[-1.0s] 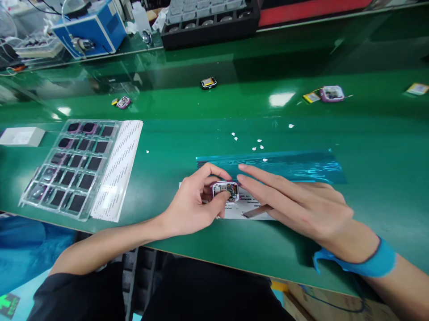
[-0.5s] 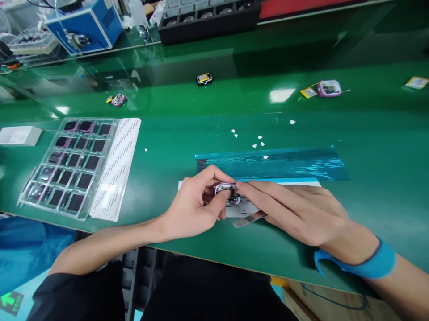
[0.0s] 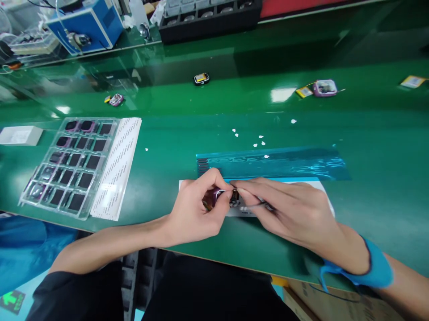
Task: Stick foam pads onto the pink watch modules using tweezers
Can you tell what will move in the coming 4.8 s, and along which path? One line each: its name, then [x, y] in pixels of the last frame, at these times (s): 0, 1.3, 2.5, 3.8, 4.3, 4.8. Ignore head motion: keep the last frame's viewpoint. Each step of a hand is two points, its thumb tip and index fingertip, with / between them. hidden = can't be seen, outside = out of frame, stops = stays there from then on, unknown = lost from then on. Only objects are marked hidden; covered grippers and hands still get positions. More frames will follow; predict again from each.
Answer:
metal tweezers: [263, 205] [322, 185] [308, 167] [267, 170] [260, 170] [254, 167]
pink watch module with battery: [221, 197] [236, 194] [234, 198] hidden hidden [210, 198]
left hand: [229, 194]/[225, 199] [234, 195]/[237, 196] [247, 214]/[254, 184] unknown
right hand: [247, 191]/[229, 188] [297, 177]/[294, 206] [274, 160]/[256, 190] [243, 170]/[226, 168] [242, 169]/[225, 166] [244, 166]/[227, 168]

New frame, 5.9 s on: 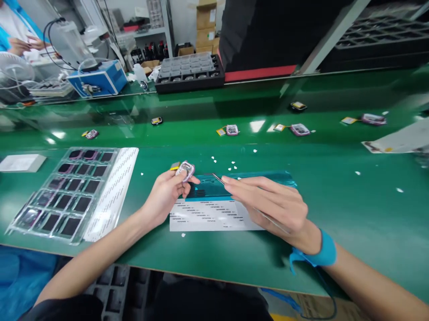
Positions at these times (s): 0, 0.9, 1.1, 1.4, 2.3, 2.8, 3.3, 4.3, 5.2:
metal tweezers: [253, 207] [234, 226] [232, 224] [232, 223] [237, 215] [240, 212] [234, 221] [240, 225] [234, 225]
pink watch module with battery: [186, 170] [188, 183] [189, 181] [190, 182] [144, 139] stops
pink watch module with battery: [232, 130] [232, 130] [232, 130] [232, 130] [215, 130] [213, 194] [207, 199] [212, 209] [209, 204]
left hand: [190, 169]/[191, 174] [199, 186]/[186, 194] [202, 185]/[193, 186] [203, 186]/[194, 180] [214, 133]/[214, 128] [225, 190]/[211, 183] [211, 198]/[214, 193] [227, 208]/[222, 204] [219, 205]/[212, 200]
right hand: [240, 194]/[226, 187] [229, 214]/[205, 212] [229, 213]/[208, 205] [230, 212]/[210, 204] [231, 201]/[216, 192] [228, 196]/[224, 194] [234, 202]/[216, 203] [235, 201]/[218, 191] [234, 207]/[214, 197]

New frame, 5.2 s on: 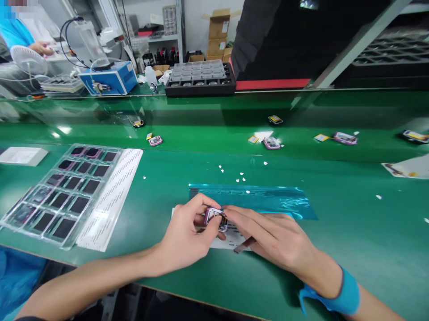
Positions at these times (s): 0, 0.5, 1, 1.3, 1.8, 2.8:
metal tweezers: [244, 245] [240, 248] [276, 235] [296, 227] [293, 231] [269, 204]
pink watch module with battery: [216, 218] [213, 222] [226, 231] [228, 234] [230, 235] [224, 219]
left hand: [227, 221]/[219, 214] [217, 217]/[216, 225] [233, 231]/[233, 231] [227, 234]/[235, 236] [227, 235]/[238, 236] [233, 235]/[237, 207]
right hand: [244, 224]/[222, 211] [240, 227]/[218, 214] [264, 200]/[248, 220] [290, 208]/[269, 233] [282, 219]/[267, 238] [251, 196]/[238, 216]

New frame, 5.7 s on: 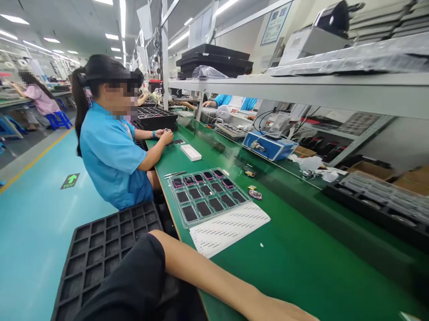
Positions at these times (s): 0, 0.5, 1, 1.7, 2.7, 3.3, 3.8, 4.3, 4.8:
pink watch module with battery: hidden [341, 295] outside outside outside outside outside [384, 272] [384, 272]
pink watch module with battery: outside outside outside outside outside outside outside [408, 304] hidden

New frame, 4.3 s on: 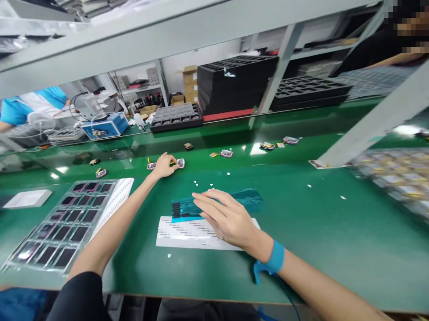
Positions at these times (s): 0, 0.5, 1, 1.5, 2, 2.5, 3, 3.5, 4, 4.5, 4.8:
metal tweezers: [204, 218] [203, 205] [214, 220] [208, 237] [213, 219] [210, 229] [208, 239] [200, 251] [209, 213] [245, 221] [237, 223]
pink watch module with battery: [180, 163] [194, 189] [184, 216] [182, 218] [183, 219] [184, 220] [184, 218] [180, 220] [184, 220] [197, 229] [199, 228]
left hand: [182, 163]/[179, 161] [194, 186]/[187, 190] [200, 217]/[190, 221] [199, 224]/[187, 226] [199, 224]/[200, 220] [200, 223]/[198, 217] [199, 224]/[191, 217] [194, 222]/[188, 223] [198, 230]/[193, 225] [206, 235]/[212, 236] [206, 234]/[212, 236]
right hand: [202, 212]/[190, 204] [203, 205]/[198, 191] [203, 214]/[201, 216] [216, 218]/[198, 221] [207, 212]/[199, 216] [222, 205]/[198, 197] [211, 222]/[192, 214] [208, 233]/[190, 220] [193, 218]/[198, 223] [227, 216]/[235, 242] [221, 224]/[234, 246]

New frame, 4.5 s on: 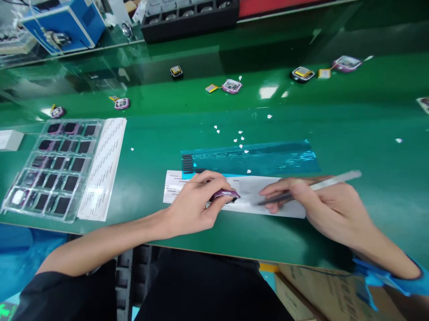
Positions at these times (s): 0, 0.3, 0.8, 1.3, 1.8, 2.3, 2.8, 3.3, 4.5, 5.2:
metal tweezers: [308, 188] [287, 188] [278, 182] [299, 156] [280, 161] [281, 161] [251, 155] [233, 151] [247, 218] [229, 213]
pink watch module with battery: [225, 195] [226, 195] [227, 194] [228, 196] [230, 199] [230, 200] [220, 195] [188, 176] [192, 158] [191, 161]
left hand: [228, 195]/[235, 197] [228, 195]/[235, 196] [229, 193]/[234, 196] [238, 209]/[242, 191] [241, 213]/[245, 191] [242, 217]/[246, 190] [217, 188]/[230, 182] [185, 170]/[195, 174] [195, 154]/[190, 159] [198, 160]/[178, 172]
right hand: [280, 179]/[272, 208] [261, 188]/[269, 212] [262, 183]/[260, 205] [263, 159]/[260, 192] [245, 165]/[243, 190] [246, 168]/[244, 190] unknown

